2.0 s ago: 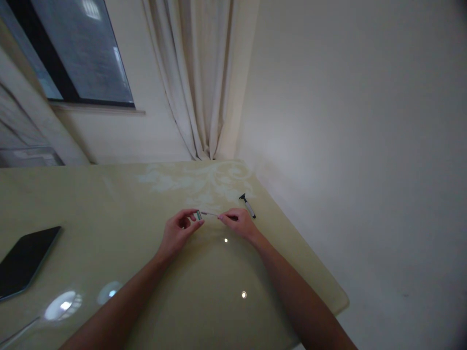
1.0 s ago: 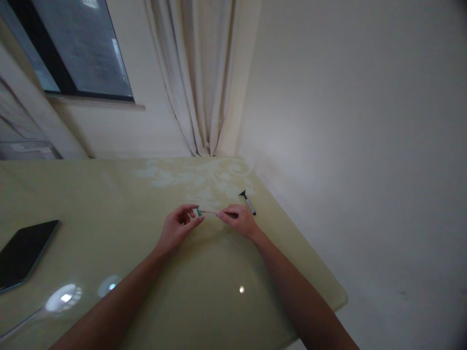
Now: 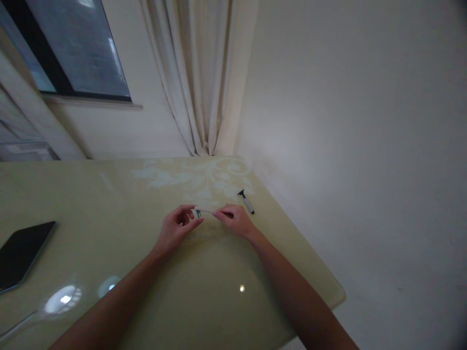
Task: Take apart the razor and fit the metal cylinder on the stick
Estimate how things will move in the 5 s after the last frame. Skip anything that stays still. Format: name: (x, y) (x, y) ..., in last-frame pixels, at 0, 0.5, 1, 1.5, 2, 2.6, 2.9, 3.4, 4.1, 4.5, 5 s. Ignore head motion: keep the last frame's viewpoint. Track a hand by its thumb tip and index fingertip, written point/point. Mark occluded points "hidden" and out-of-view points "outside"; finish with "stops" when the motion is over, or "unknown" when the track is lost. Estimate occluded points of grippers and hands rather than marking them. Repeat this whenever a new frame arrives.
green and black razor cartridge: (198, 214) (198, 213) (198, 213) (197, 211) (197, 213) (198, 214) (198, 214) (199, 213) (199, 215) (197, 213) (216, 209)
white toothbrush with dark bristles: (213, 213) (214, 210) (215, 212) (213, 217) (214, 215) (214, 213) (214, 213) (217, 210) (215, 216) (215, 215) (255, 189)
left hand: (202, 219)/(197, 209) (202, 218)/(197, 209) (201, 217)/(196, 207) (201, 217)/(197, 207) (201, 217)/(197, 207) (201, 218)/(197, 207) (202, 219)/(197, 208) (201, 219)/(197, 208) (202, 219)/(198, 208) (201, 218)/(196, 207) (217, 215)/(214, 207)
right hand: (216, 212)/(216, 215) (216, 212)/(215, 215) (216, 214)/(216, 218) (216, 216)/(216, 219) (216, 215)/(216, 219) (216, 214)/(216, 218) (216, 213)/(216, 217) (217, 212)/(217, 216) (217, 214)/(218, 219) (218, 213)/(219, 219) (256, 191)/(252, 193)

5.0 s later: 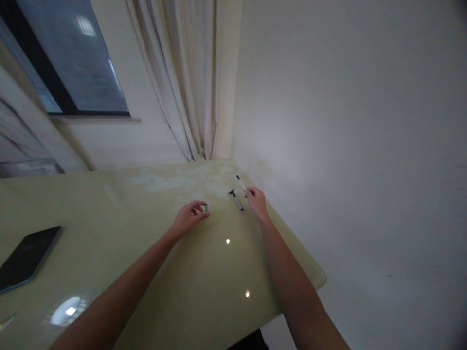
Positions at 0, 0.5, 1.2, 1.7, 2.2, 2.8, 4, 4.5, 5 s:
green and black razor cartridge: (207, 208) (226, 199) (228, 201) (229, 202) (229, 202) (229, 202) (213, 205) (156, 212) (156, 214)
white toothbrush with dark bristles: (244, 188) (244, 193) (246, 198) stops
left hand: (209, 213)/(207, 207) (229, 203)/(224, 198) (228, 205)/(226, 199) (221, 224)/(221, 221) (203, 222)/(196, 237) (201, 220)/(196, 240) (213, 208)/(211, 202) (160, 214)/(154, 211) (158, 218)/(155, 211)
right hand: (246, 190)/(243, 192) (245, 198)/(243, 198) (246, 200)/(244, 199) (226, 195)/(224, 198) (202, 224)/(205, 222) (237, 201)/(240, 192) (237, 199)/(240, 201) stops

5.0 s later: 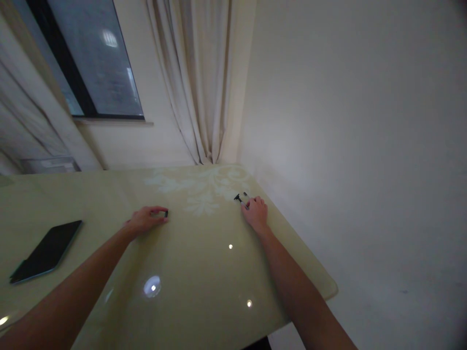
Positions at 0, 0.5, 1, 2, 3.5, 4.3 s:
white toothbrush with dark bristles: (250, 198) (250, 198) (250, 198) (244, 200) (199, 213) (196, 211)
black and silver razor handle: (243, 205) (235, 198) (221, 208) (189, 214) (182, 214) (182, 214)
green and black razor cartridge: (236, 196) (230, 187) (213, 191) (189, 202) (180, 201) (181, 202)
left hand: (168, 218)/(164, 212) (184, 202)/(185, 204) (221, 202)/(222, 206) (189, 211)/(189, 214) (186, 218)/(184, 213) (192, 226)/(193, 224)
right hand: (244, 205)/(247, 207) (235, 199)/(237, 202) (217, 209)/(220, 209) (248, 207)/(246, 204) (197, 231)/(195, 223) (194, 237)/(193, 227)

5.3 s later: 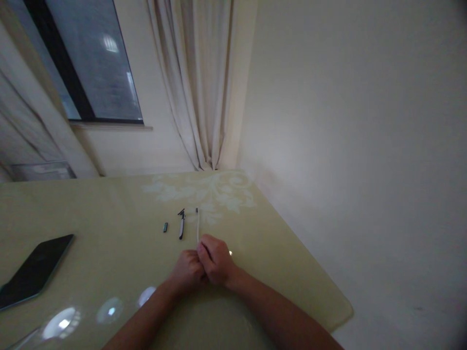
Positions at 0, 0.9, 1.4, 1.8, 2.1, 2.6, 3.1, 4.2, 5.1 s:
black and silver razor handle: (182, 226) (182, 226) (183, 223) (181, 222) (214, 224) (221, 220) (212, 234) (214, 237) (219, 230)
green and black razor cartridge: (181, 212) (181, 212) (181, 211) (180, 209) (219, 204) (215, 208) (203, 227) (203, 233) (200, 226)
left hand: (204, 267)/(207, 271) (173, 223)/(166, 235) (187, 228)/(176, 236) (184, 226)/(178, 235) (211, 232)/(205, 238) (201, 218)/(200, 224) (209, 234)/(212, 218) (208, 244)/(210, 227) (208, 234)/(209, 218)
right hand: (197, 246)/(203, 255) (197, 243)/(196, 234) (193, 248)/(193, 233) (196, 241)/(199, 226) (219, 215)/(211, 217) (220, 216)/(219, 227) (213, 226)/(214, 243) (211, 232)/(217, 247) (218, 223)/(221, 239)

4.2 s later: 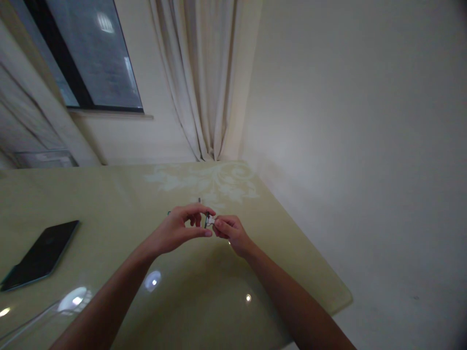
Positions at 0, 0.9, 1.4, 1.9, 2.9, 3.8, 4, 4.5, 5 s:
green and black razor cartridge: (169, 213) (169, 213) (169, 213) (169, 213) (169, 213) (169, 213) (169, 215) (175, 210) (222, 218)
black and silver razor handle: (217, 226) (222, 219) hidden hidden (254, 201) (235, 209) (229, 211) (225, 215) (234, 214)
green and black razor cartridge: (207, 222) (205, 215) (234, 212) (238, 206) stops
left hand: (211, 232)/(214, 216) (212, 223)/(212, 207) (235, 219)/(233, 207) (241, 212)/(235, 203) (240, 211)/(234, 203) (168, 218)/(161, 209) (171, 216)/(166, 209) (181, 212)/(177, 207) (224, 228)/(225, 210)
right hand: (215, 221)/(220, 235) (222, 212)/(224, 228) unknown

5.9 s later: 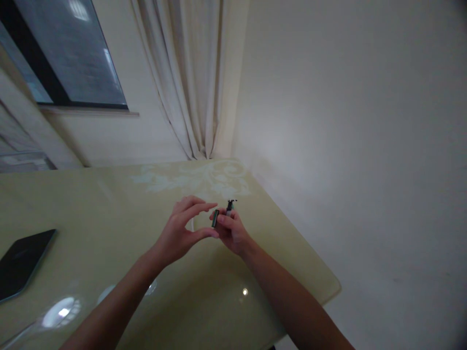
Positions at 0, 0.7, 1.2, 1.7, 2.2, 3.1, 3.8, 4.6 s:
green and black razor cartridge: (215, 219) (212, 224) (206, 218) (201, 210) (203, 212) (203, 214) (204, 210) (242, 182)
black and silver razor handle: (228, 213) (221, 230) (219, 225) (220, 214) (220, 215) (220, 217) (219, 213) (246, 193)
left hand: (217, 229)/(216, 204) (215, 220)/(213, 230) (211, 220)/(214, 217) (205, 221)/(208, 201) (207, 223)/(210, 202) (209, 224)/(211, 202) (207, 219)/(209, 202) (198, 217)/(185, 231)
right hand: (216, 217)/(210, 219) (210, 231)/(208, 221) (212, 227)/(210, 214) (220, 216)/(211, 215) (218, 217)/(210, 216) (217, 219)/(208, 214) (218, 215)/(209, 215) (244, 189)/(244, 192)

